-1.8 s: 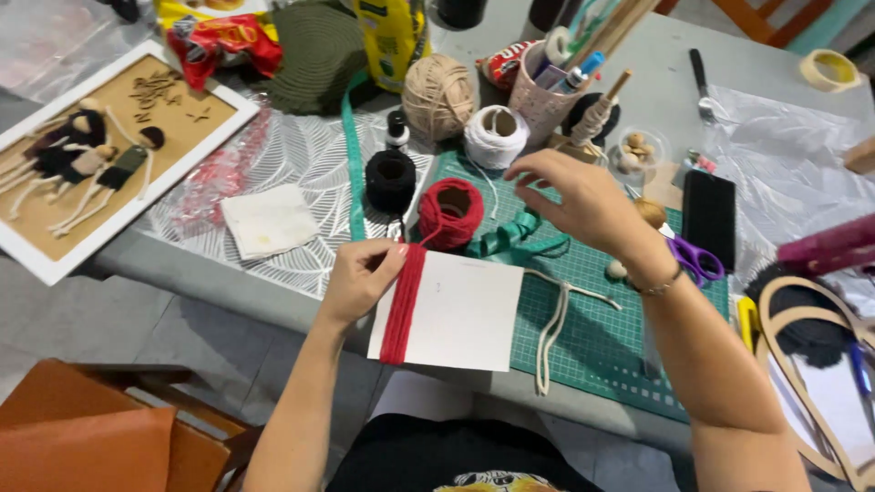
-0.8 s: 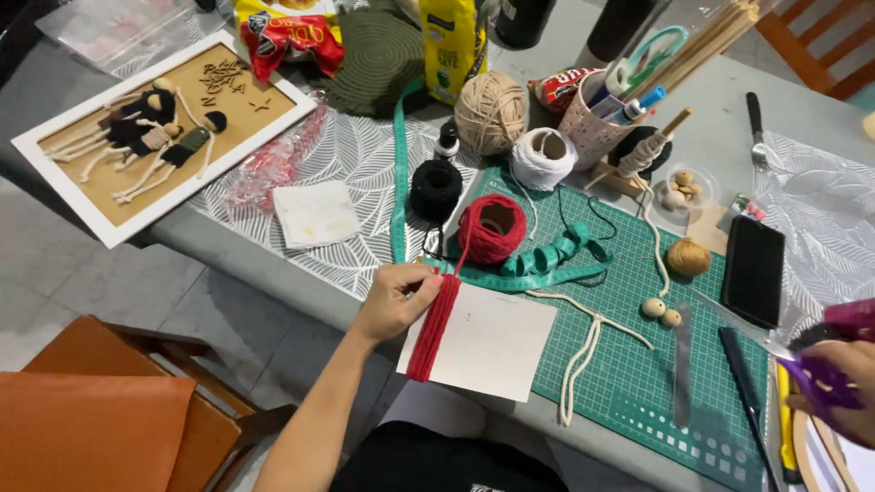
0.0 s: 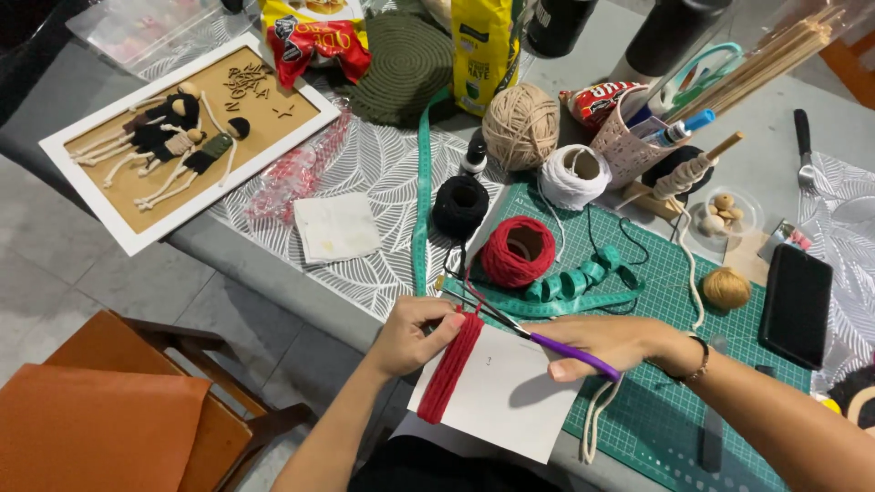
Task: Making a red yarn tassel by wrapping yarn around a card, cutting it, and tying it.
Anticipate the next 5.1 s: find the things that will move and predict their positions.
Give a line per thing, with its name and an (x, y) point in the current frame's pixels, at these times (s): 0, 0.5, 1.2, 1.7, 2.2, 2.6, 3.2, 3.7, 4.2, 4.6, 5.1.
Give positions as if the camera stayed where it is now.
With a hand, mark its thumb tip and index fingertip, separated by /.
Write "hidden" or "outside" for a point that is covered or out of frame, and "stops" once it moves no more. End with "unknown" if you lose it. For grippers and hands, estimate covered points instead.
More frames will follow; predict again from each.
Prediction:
white card with dark back: (499, 388) (495, 388) (495, 391) (534, 458) (600, 489) outside (613, 483) (614, 476) (607, 463) (591, 463) (604, 487)
red yarn bundle: (450, 369) (450, 372) (449, 374) (494, 420) (564, 441) (584, 450) (614, 426) (622, 428) (627, 423) (621, 419) (633, 425)
purple-handled scissors: (536, 339) (531, 346) (538, 343) (828, 383) (804, 358) stops
left hand: (460, 315)/(449, 340) (464, 319)/(452, 342) (463, 322)/(450, 347) (525, 364)/(487, 381) (603, 388)/(582, 410) (635, 413)/(617, 418) (604, 483)/(611, 381) (573, 447)/(599, 409) (580, 426)/(605, 393) (578, 410)/(596, 377) (590, 407)/(599, 385)
right hand: (536, 378)/(515, 368) (535, 387)/(528, 365) (539, 395)/(566, 368) (809, 409)/(847, 353) (787, 383)/(791, 357) (629, 453)/(627, 382) (646, 437)/(652, 390) (655, 446)/(670, 401) (654, 448)/(670, 403) (631, 457)/(674, 391) (629, 470)/(669, 377)

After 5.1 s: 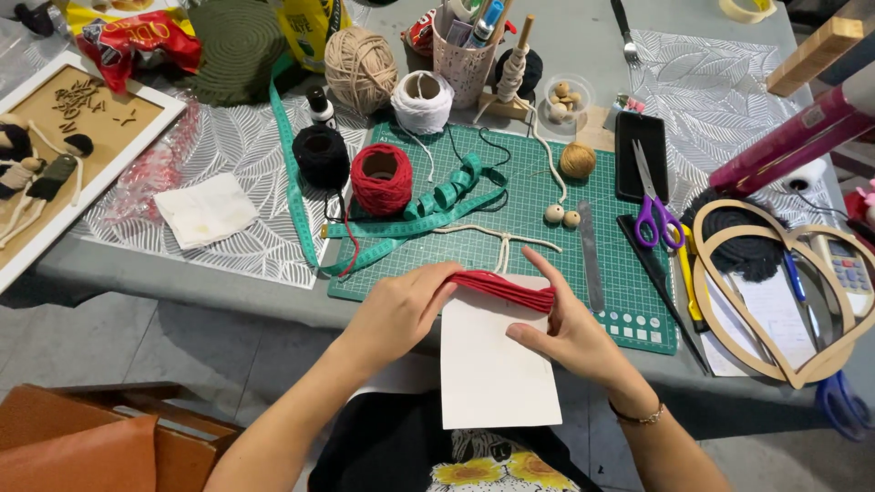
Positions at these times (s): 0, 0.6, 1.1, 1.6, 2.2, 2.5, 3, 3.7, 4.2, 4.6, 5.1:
white card with dark back: (498, 353) (522, 370) (551, 414) (605, 326) (504, 154) stops
red yarn bundle: (500, 290) (514, 295) (515, 303) (443, 242) (381, 241) (311, 231) (268, 265) (441, 228) (464, 212) (496, 201) (523, 215)
purple-handled scissors: (651, 204) (651, 204) (651, 204) (651, 204) (651, 204) (651, 204) (651, 204) (649, 207) (663, 228) (512, 329) (522, 286)
left hand: (457, 285)/(465, 267) (467, 283)/(474, 283) (473, 284)/(468, 289) (445, 243)/(429, 245) (368, 246)/(376, 244) (307, 224)/(317, 180) (288, 263)/(301, 245) (457, 211)/(463, 227) (492, 193)/(491, 207) (520, 184)/(518, 198) (545, 200)/(557, 211)
right hand: (508, 328)/(524, 243) (523, 353)/(511, 259) (544, 373)/(511, 276) (613, 296)/(591, 232) (502, 130)/(502, 99) (488, 141)/(484, 123) (474, 180)/(464, 159) (650, 234)/(657, 216) (654, 265)/(670, 229) (564, 351)/(496, 368) (579, 304)/(504, 309)

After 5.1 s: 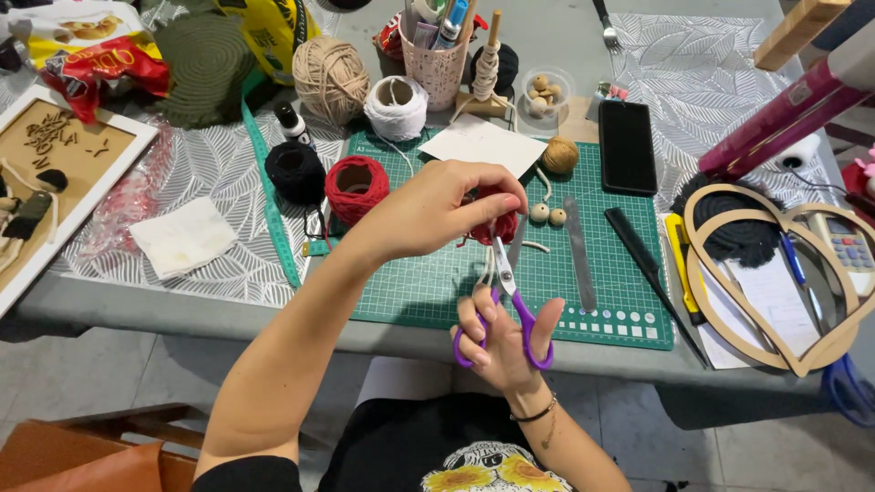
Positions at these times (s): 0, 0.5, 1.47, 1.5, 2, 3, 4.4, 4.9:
red yarn bundle: (495, 221) (507, 216) (494, 247) (495, 249) (472, 254) (470, 269) (475, 280) (475, 281)
purple-handled scissors: (507, 290) (513, 304) (532, 295) (531, 294) (528, 298) (526, 317) (536, 319) (533, 326)
left hand: (516, 205)/(530, 215) (535, 191)/(542, 203) (438, 235)/(439, 276) (438, 238)/(439, 279) (398, 238)/(400, 275) (394, 240)/(396, 282) (404, 254)/(396, 289) (406, 244)/(398, 283)
right hand: (566, 305)/(490, 315) (573, 329)/(496, 335) (586, 343)/(502, 327) (583, 344)/(500, 328) (582, 342)/(500, 337) (569, 357)/(505, 355) (588, 361)/(514, 363) (582, 382)/(511, 371)

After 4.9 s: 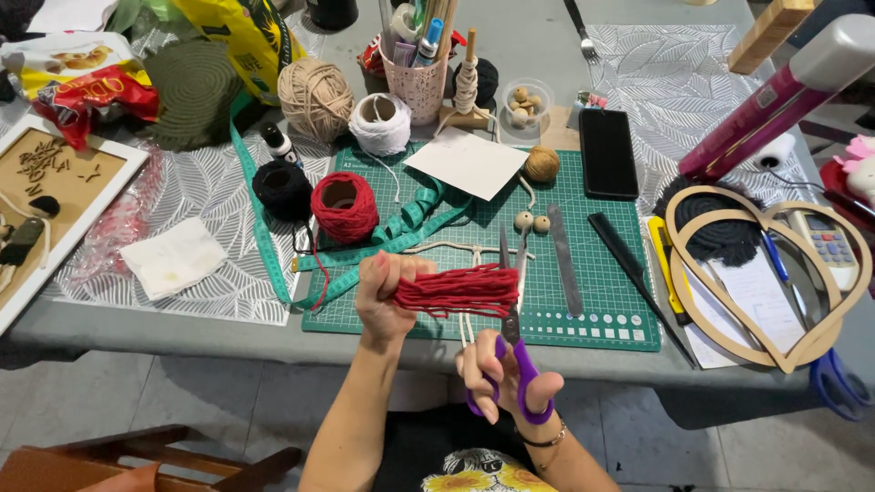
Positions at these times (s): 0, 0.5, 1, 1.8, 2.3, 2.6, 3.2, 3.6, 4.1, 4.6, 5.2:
red yarn bundle: (458, 290) (481, 297) (466, 296) (414, 304) (466, 284) (471, 279) (477, 229) (479, 225) (479, 264) (484, 267) (477, 299)
purple-handled scissors: (510, 332) (524, 308) (519, 324) (560, 314) (638, 276) stops
left hand: (388, 256)/(383, 295) (434, 300)/(411, 324) (403, 273)/(390, 306) (389, 266)/(378, 304) (486, 229)/(482, 236) (501, 214)/(489, 211) (507, 237)/(472, 214) (496, 251)/(472, 254) (483, 254)/(476, 299) (482, 269)/(469, 306) (433, 316)/(419, 348)
right hand: (560, 386)/(494, 377) (587, 352)/(500, 353) (559, 366)/(502, 364) (586, 354)/(539, 347) (639, 292)/(645, 266) (474, 269)/(504, 186) (487, 243)/(476, 178) (490, 228)/(465, 193) (499, 254)/(471, 229) (506, 263)/(475, 246) (525, 294)/(496, 279)

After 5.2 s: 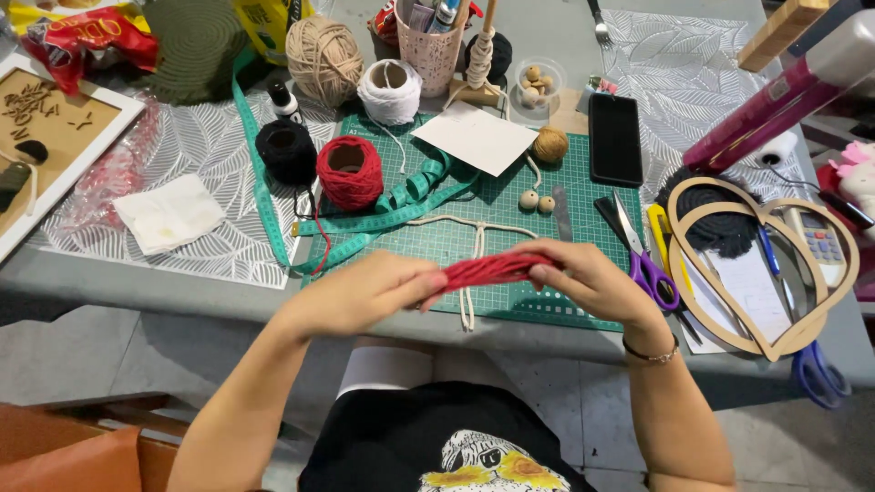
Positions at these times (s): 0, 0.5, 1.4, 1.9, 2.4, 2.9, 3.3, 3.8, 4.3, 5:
white card with dark back: (473, 138) (473, 138) (473, 138) (473, 138) (472, 126) (560, 83) (548, 99) stops
red yarn bundle: (485, 271) (417, 380) (395, 372) (403, 362) (417, 288) (395, 329) (352, 279) (370, 314) (383, 294) (389, 290)
knotted cream cord: (477, 246) (471, 254) (550, 243) (589, 168) (578, 152) stops
green measuring tape: (407, 194) (407, 194) (407, 194) (407, 194) (407, 194) (407, 194) (407, 194) (431, 166) (617, 11) (488, 8)
left hand: (443, 282)/(426, 315) (392, 397)/(381, 425) (386, 375)/(376, 406) (392, 376)/(375, 386) (420, 301)/(400, 304) (384, 344)/(371, 362) (350, 292)/(335, 292) (360, 320)/(347, 329) (374, 282)/(368, 279) (372, 287)/(364, 289)
right hand: (532, 270)/(504, 254) (480, 233)/(486, 216) (576, 233)/(580, 227) (591, 146)/(597, 145) (507, 161)/(488, 144) (601, 74)/(607, 63) (430, 217)/(410, 149) (454, 152)/(433, 150) outside (484, 37)/(468, 24)

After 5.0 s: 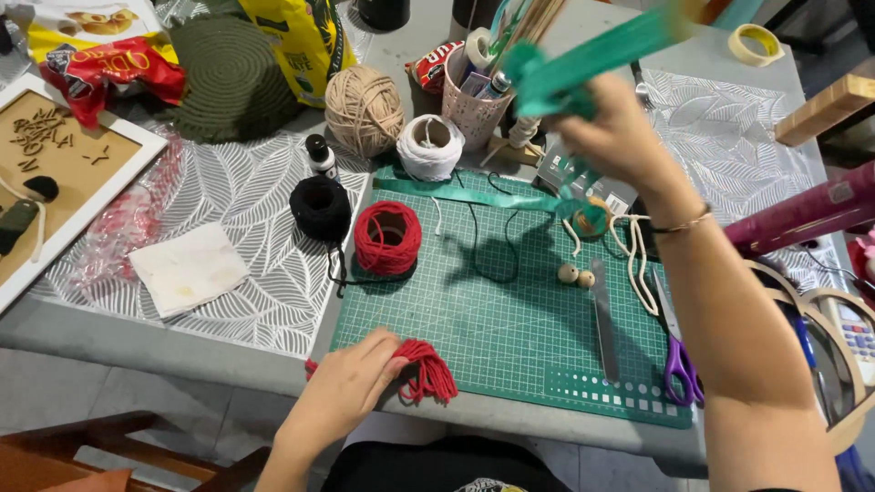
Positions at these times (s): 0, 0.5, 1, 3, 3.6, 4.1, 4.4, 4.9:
red yarn bundle: (424, 366) (423, 351) (421, 290) (440, 313) (453, 344) (452, 361) (446, 357) (558, 339)
green measuring tape: (561, 89) (445, 191) (778, 98) (702, 189) stops
thin black string: (492, 249) (492, 249) (492, 249) (614, 103) (604, 101) stops
pair of wooden beads: (576, 276) (576, 276) (576, 276) (576, 276) (576, 276) (596, 266) (697, 272) (717, 292)
red yarn ball: (387, 236) (387, 236) (384, 200) (383, 185) stops
left hand: (406, 364)/(395, 362) (410, 334)/(402, 330) (411, 254)/(395, 277) (433, 325)/(414, 330) (438, 352)/(419, 365) (436, 366)/(429, 389) (428, 361)/(422, 382) (557, 329)/(526, 351)
right hand: (550, 114)/(534, 100) (465, 205)/(461, 165) (783, 89)/(812, 54) outside (592, 251)/(583, 218) (597, 281)/(587, 258) (691, 279)/(691, 263) (646, 318)/(542, 284)

